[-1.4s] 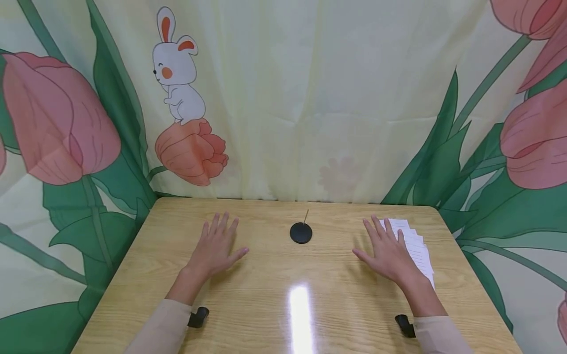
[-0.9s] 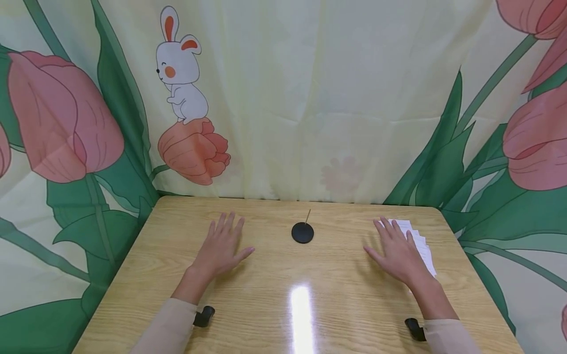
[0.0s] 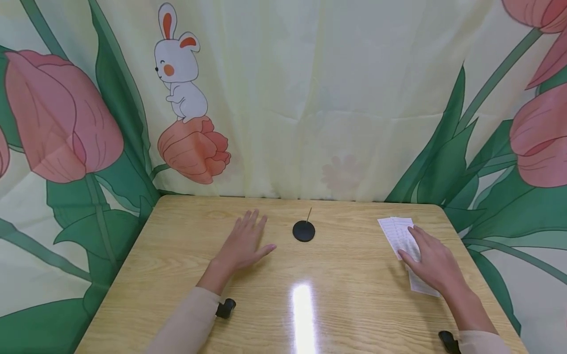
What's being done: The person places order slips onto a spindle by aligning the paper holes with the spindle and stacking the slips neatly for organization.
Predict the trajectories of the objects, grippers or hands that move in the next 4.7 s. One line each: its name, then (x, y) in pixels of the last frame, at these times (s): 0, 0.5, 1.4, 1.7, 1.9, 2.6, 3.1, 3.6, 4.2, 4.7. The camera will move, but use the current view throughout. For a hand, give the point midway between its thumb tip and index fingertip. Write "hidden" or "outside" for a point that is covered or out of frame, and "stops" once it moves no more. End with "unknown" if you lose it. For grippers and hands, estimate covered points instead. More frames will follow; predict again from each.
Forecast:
white paper order slip: (418, 278) (418, 278) (418, 278) (417, 265) (420, 263) (423, 263) (421, 258) (424, 261) (430, 253) (437, 248)
left hand: (273, 231) (282, 232) (303, 230) stops
right hand: (408, 242) (422, 249) (436, 269) (435, 278) (434, 281) (434, 283) (436, 281) (441, 280) (449, 274) (450, 265)

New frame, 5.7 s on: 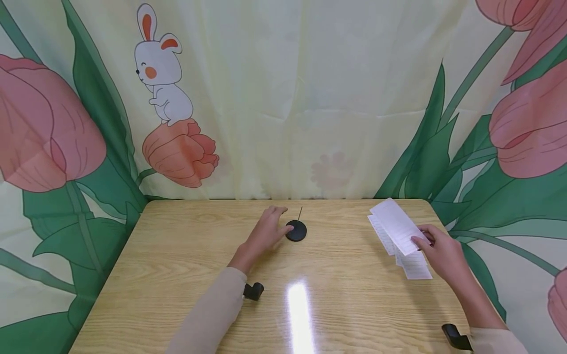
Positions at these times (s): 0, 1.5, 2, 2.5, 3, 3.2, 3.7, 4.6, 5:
white paper order slip: (400, 226) (351, 211) (343, 207) (333, 206) (328, 204) (328, 205) (327, 207) stops
left hand: (293, 218) (320, 198) (320, 194) (311, 194) (307, 196) (307, 197) (306, 200) stops
right hand: (419, 236) (373, 215) (363, 212) (352, 209) (348, 205) (348, 205) (347, 208) stops

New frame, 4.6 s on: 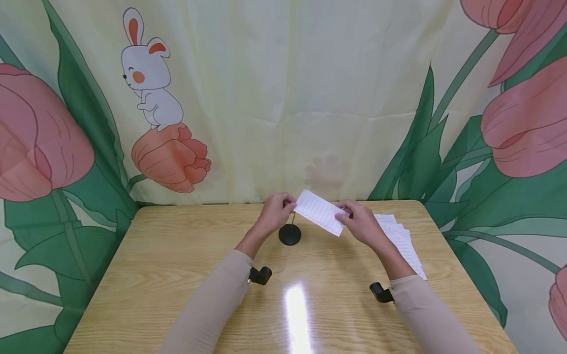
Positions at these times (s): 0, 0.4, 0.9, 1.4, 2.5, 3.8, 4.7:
white paper order slip: (320, 212) (320, 213) (321, 215) (320, 215) (319, 220) (313, 232) (311, 239)
left hand: (299, 205) (300, 205) (300, 206) (299, 206) (299, 211) (296, 218) (296, 224)
right hand: (339, 214) (339, 214) (339, 216) (339, 217) (337, 223) (330, 239) (329, 246)

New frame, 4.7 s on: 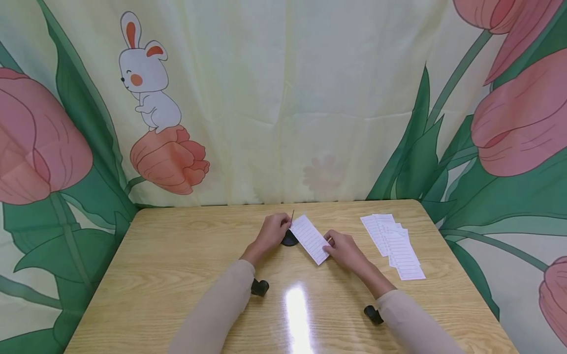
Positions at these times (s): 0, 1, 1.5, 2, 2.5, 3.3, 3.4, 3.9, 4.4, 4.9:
left hand: (294, 225) (293, 229) (293, 228) (292, 228) (293, 233) stops
right hand: (327, 246) (329, 250) (339, 249) (360, 249) (385, 251) (417, 263) (417, 266) stops

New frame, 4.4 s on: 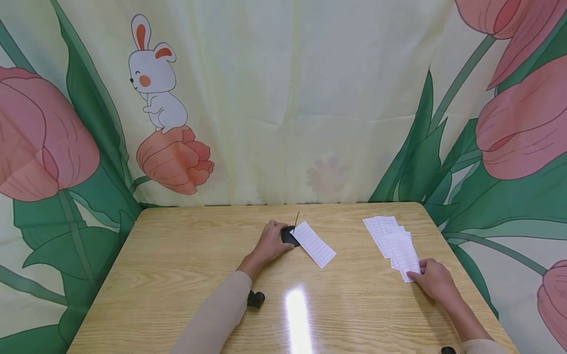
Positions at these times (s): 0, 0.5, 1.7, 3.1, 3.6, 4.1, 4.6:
white paper order slip: (405, 257) (406, 257) (405, 249) (373, 216) (355, 212) (342, 208) (333, 206)
left hand: (294, 236) (294, 237) (294, 236) (297, 211) (306, 206) (312, 201) (310, 200)
right hand: (421, 272) (421, 271) (429, 256) (396, 224) (378, 217) (364, 214) (355, 212)

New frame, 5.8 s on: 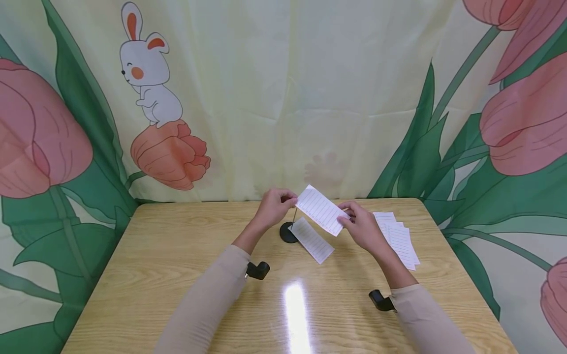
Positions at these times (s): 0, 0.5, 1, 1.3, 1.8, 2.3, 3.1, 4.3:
white paper order slip: (322, 209) (322, 212) (322, 213) (322, 214) (321, 215) (320, 217) (319, 219) (315, 233)
left hand: (300, 201) (300, 203) (300, 204) (300, 205) (301, 205) (301, 206) (300, 208) (298, 219)
right hand: (342, 214) (342, 216) (341, 218) (341, 218) (341, 219) (339, 222) (339, 223) (332, 240)

